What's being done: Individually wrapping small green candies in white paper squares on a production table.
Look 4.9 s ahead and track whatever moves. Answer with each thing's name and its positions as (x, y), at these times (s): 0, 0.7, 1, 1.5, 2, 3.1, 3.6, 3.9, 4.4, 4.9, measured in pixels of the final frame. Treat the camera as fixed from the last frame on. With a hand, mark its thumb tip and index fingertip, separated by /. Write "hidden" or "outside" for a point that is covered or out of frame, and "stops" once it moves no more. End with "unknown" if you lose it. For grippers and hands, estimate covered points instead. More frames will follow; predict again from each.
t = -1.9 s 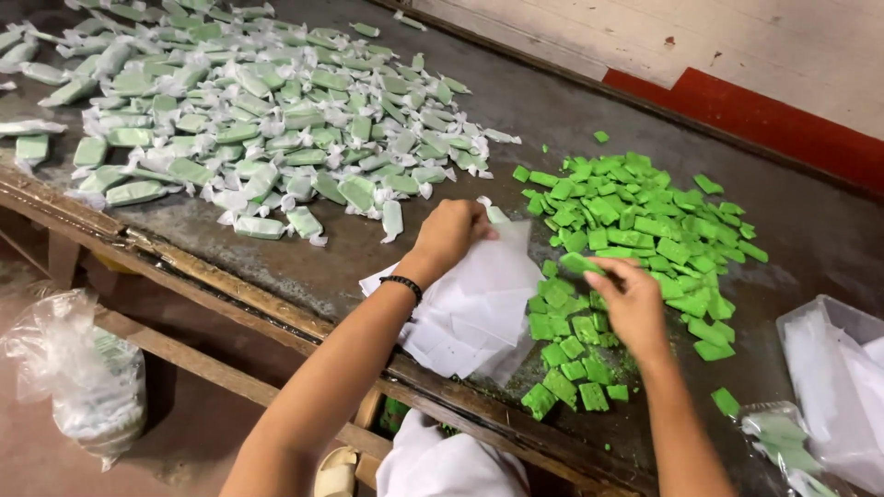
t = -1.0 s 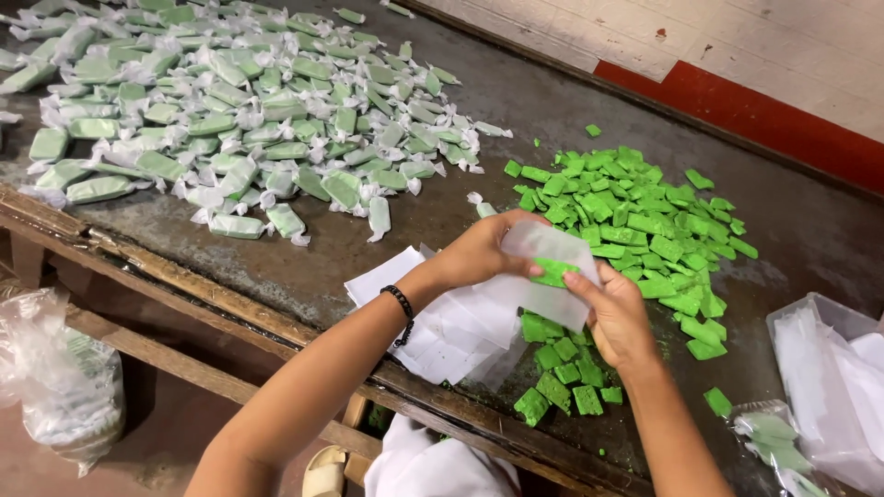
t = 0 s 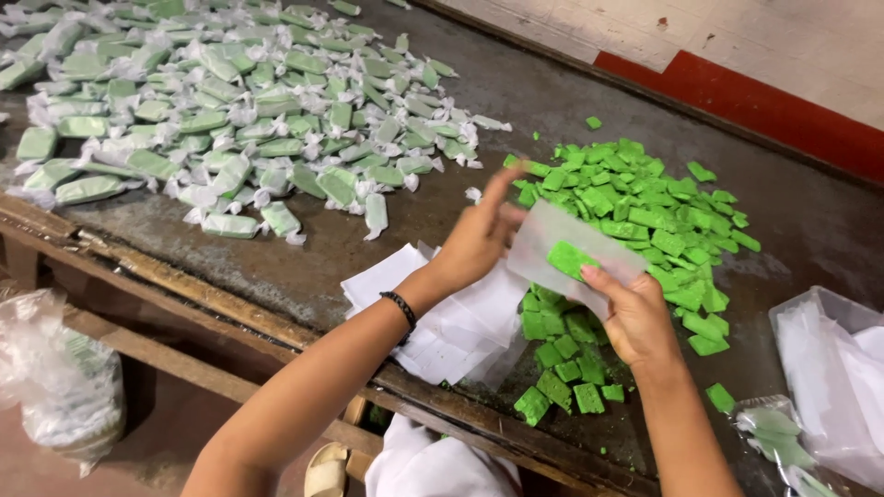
green candy piece: (570, 261) (560, 266) (558, 268) (567, 265) (555, 271) (582, 145) hidden hidden hidden hidden
white paper wrapper square: (573, 258) (560, 257) (561, 256) (568, 253) (558, 271) (582, 145) hidden hidden hidden hidden
green candy piece: hidden hidden hidden hidden hidden hidden (690, 303) (581, 257) (539, 265) (554, 261)
white paper wrapper square: hidden hidden hidden hidden hidden hidden (480, 260) (515, 237) (546, 257) (560, 257)
left hand: (514, 218)/(528, 169) (564, 263)/(556, 234) (568, 267)/(540, 195) (555, 271)/(555, 222) (554, 290)/(557, 268) (501, 198)/(529, 159) (459, 236)/(451, 241) (488, 224)/(481, 236) (533, 267)/(540, 217) (547, 264)/(549, 225)
right hand: (585, 267)/(591, 254) (581, 268)/(590, 266) (568, 276)/(599, 231) (579, 274)/(607, 223) (578, 278)/(578, 266) (632, 251)/(629, 252) (686, 312)/(701, 317) (596, 269)/(594, 264) (554, 270)/(565, 252) (570, 269)/(574, 251)

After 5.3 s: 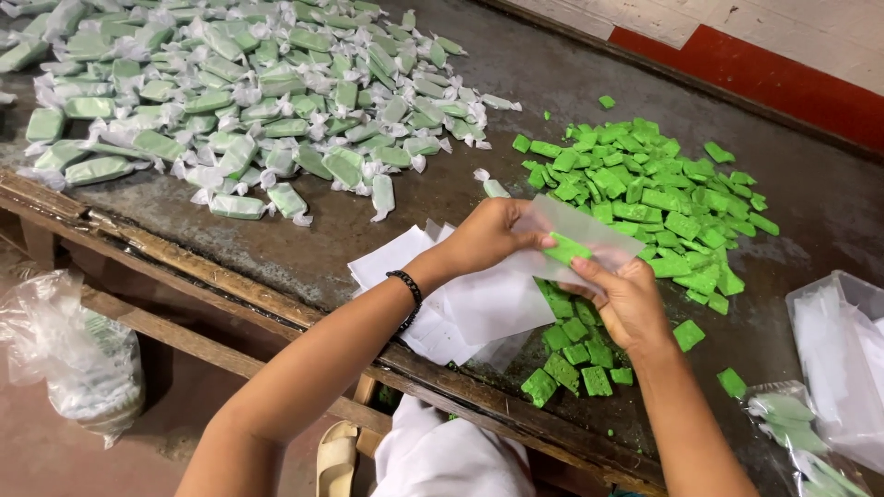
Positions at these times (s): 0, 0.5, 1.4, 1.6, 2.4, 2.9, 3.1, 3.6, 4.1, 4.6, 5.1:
green candy piece: (566, 250) (560, 252) (584, 253) (584, 254) hidden hidden hidden hidden hidden hidden hidden
green candy piece: hidden hidden hidden hidden hidden hidden (693, 280) (598, 235) (567, 235) (548, 255) (548, 259)
white paper wrapper square: hidden hidden hidden hidden hidden (490, 250) (502, 236) (521, 238) (504, 239) (536, 251) (551, 250)
left hand: (558, 242)/(560, 232) (564, 246)/(555, 240) (566, 257)/(565, 245) (565, 256)/(576, 241) (491, 202)/(502, 178) (474, 240)/(468, 233) (478, 232)/(460, 240) (510, 224)/(505, 220) (485, 211)/(480, 214) (531, 264)/(545, 169) (531, 269)/(539, 161)
right hand: (575, 265)/(582, 256) (606, 246)/(582, 231) (589, 263)/(594, 254) (619, 253)/(610, 252) (679, 241)/(676, 238) (701, 270)/(680, 254) (701, 279)/(698, 264) (626, 241)/(624, 225) (588, 253)/(594, 246) (572, 262)/(581, 254) (573, 264)/(569, 258)

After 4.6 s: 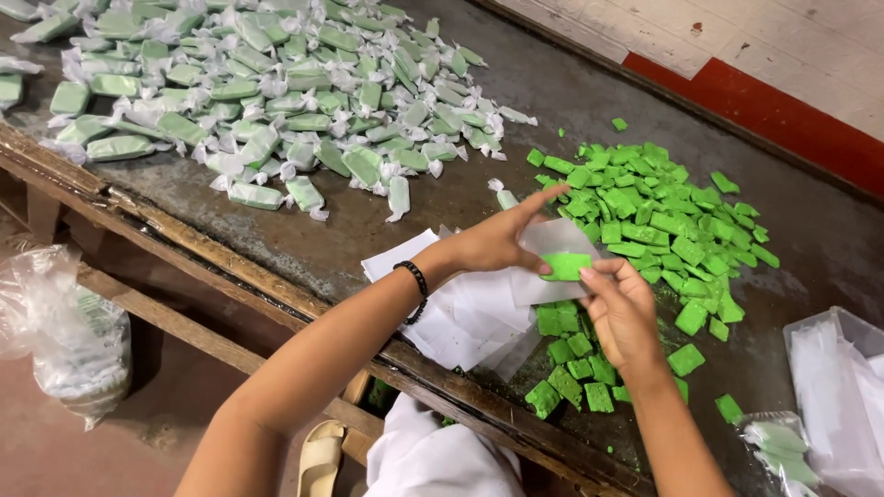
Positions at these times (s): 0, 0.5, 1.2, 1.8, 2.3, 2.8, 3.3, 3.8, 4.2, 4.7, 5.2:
green candy piece: (565, 266) (564, 271) (567, 267) (566, 272) (602, 260) (584, 259) (584, 293) (595, 270) (606, 268) (610, 299) hidden
white paper wrapper square: (552, 262) (567, 263) (572, 262) (575, 271) (603, 253) (589, 256) (584, 292) (595, 270) (605, 268) (609, 299) hidden
left hand: (548, 274)/(569, 183) (548, 279)/(564, 174) (562, 252)/(573, 211) (562, 258)/(581, 218) (561, 275)/(603, 195) (579, 254)/(571, 244) (586, 282)/(592, 276) (583, 281)/(593, 262) (586, 266)/(589, 263) (581, 318)/(580, 312) (498, 270)/(484, 245)
right hand: (588, 275)/(596, 269) (588, 278)/(583, 272) (585, 275)/(575, 279) (577, 282)/(581, 274) (616, 269)/(618, 266) (616, 281)/(621, 234) (604, 283)/(605, 276) (624, 275)/(622, 259) (628, 269)/(629, 266) (622, 281)/(636, 282) (666, 328)/(700, 309)

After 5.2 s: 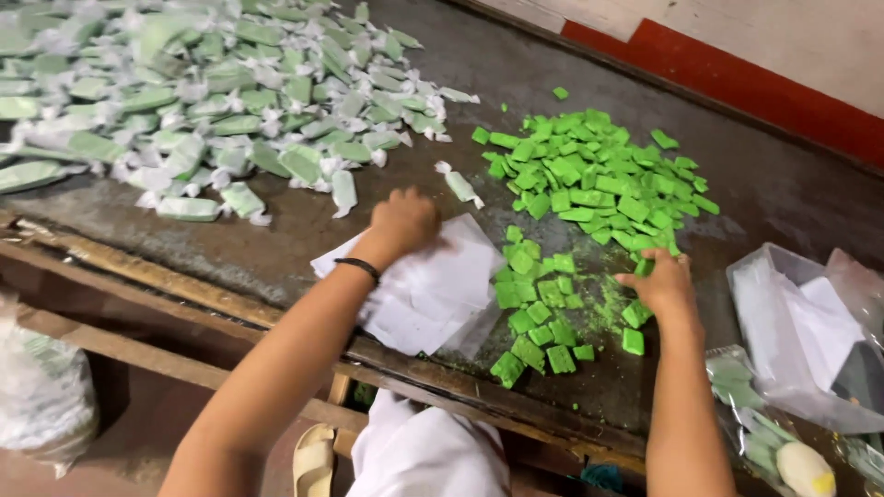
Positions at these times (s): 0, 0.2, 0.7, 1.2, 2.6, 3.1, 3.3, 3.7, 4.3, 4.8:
green candy piece: (644, 265) (624, 250) (513, 237) (519, 233) (525, 231) (532, 246) (533, 244) (531, 238) (543, 228) (524, 214)
white paper wrapper square: (456, 248) (460, 245) (507, 230) (516, 228) (527, 226) (532, 235) (532, 233) (531, 227) (542, 224) (530, 213)
left hand: (449, 247)/(433, 225) (442, 225)/(441, 223) (492, 211)/(495, 201) (517, 242)/(517, 185) (520, 228)/(511, 199) (534, 243)/(527, 213) (532, 236)/(523, 207) (532, 235)/(518, 201) (486, 206)/(487, 136) (524, 226)/(515, 219)
right hand: (616, 281)/(645, 258) (624, 261)/(631, 245) (518, 250)/(528, 234) (524, 245)/(543, 215) (519, 243)/(524, 232) (506, 254)/(515, 242) (506, 261)/(517, 240) (536, 240)/(533, 238) (560, 232)/(557, 229) (580, 228)/(576, 216)

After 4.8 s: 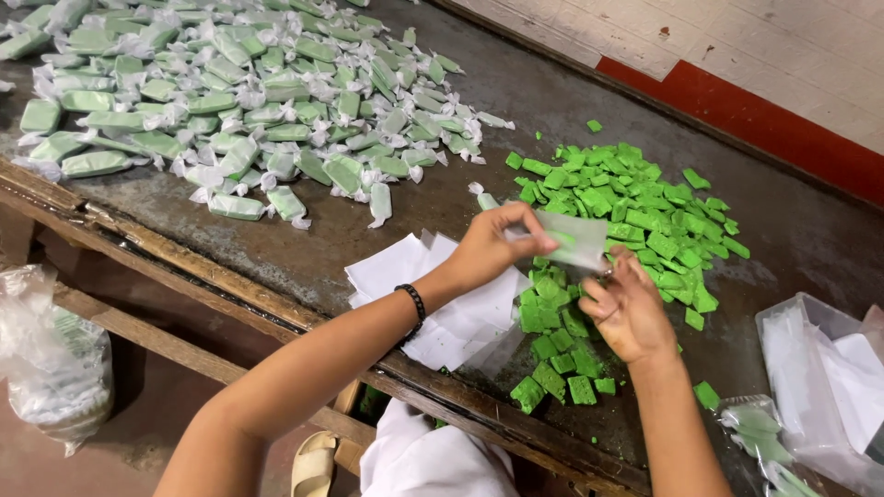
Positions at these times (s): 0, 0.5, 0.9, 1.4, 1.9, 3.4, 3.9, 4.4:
green candy piece: (559, 242) (567, 259) (596, 267) (568, 265) (565, 269) hidden hidden hidden
white paper wrapper square: (566, 242) (570, 259) (594, 252) (569, 261) (568, 270) hidden hidden hidden
green candy piece: hidden hidden hidden hidden hidden (668, 278) (660, 306) (535, 278)
white paper wrapper square: hidden hidden hidden hidden hidden (478, 244) (505, 209) (512, 286)
left hand: (560, 254)/(552, 246) (555, 268)/(561, 208) (551, 252)/(541, 240) (562, 283)/(562, 234) (557, 280)/(559, 263) (456, 239)/(452, 231) (501, 212)/(484, 213) (532, 276)/(531, 250)
right hand: (614, 260)/(610, 248) (591, 267)/(599, 247) (608, 264)/(618, 240) (585, 276)/(593, 251) (575, 283)/(582, 273) (676, 275)/(683, 269) (674, 307)/(682, 299) (556, 286)/(550, 280)

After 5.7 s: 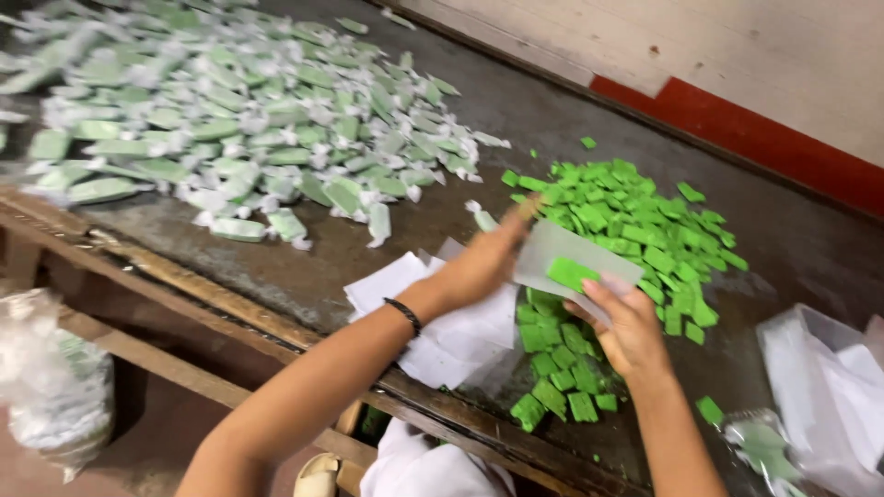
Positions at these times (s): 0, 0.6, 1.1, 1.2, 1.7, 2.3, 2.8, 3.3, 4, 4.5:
green candy piece: (573, 275) (566, 280) (564, 280) (568, 282) (571, 289) (362, 53) hidden hidden hidden hidden
white paper wrapper square: (573, 269) (562, 271) (567, 280) (568, 282) (571, 289) (362, 53) hidden hidden hidden hidden
green candy piece: hidden hidden hidden hidden hidden hidden hidden (597, 329) (556, 283) (554, 278)
white paper wrapper square: hidden hidden hidden hidden (458, 270) (478, 286) (476, 229) (482, 224) (539, 265) (564, 278)
left hand: (511, 268)/(537, 201) (556, 283)/(548, 219) (552, 287)/(554, 274) (553, 285)/(561, 259) (552, 301)/(530, 304) (462, 280)/(447, 243) (462, 227)/(450, 199) (477, 214)/(480, 227) (548, 268)/(550, 254) (559, 272)/(556, 255)
right hand: (584, 285)/(588, 281) (560, 292)/(590, 246) (584, 290)/(585, 281) (598, 282)/(593, 279) (604, 280)/(605, 274) (664, 322)/(687, 312) (703, 348)/(689, 336) (592, 348)/(594, 322) (550, 304)/(579, 254) (560, 299)/(570, 277)

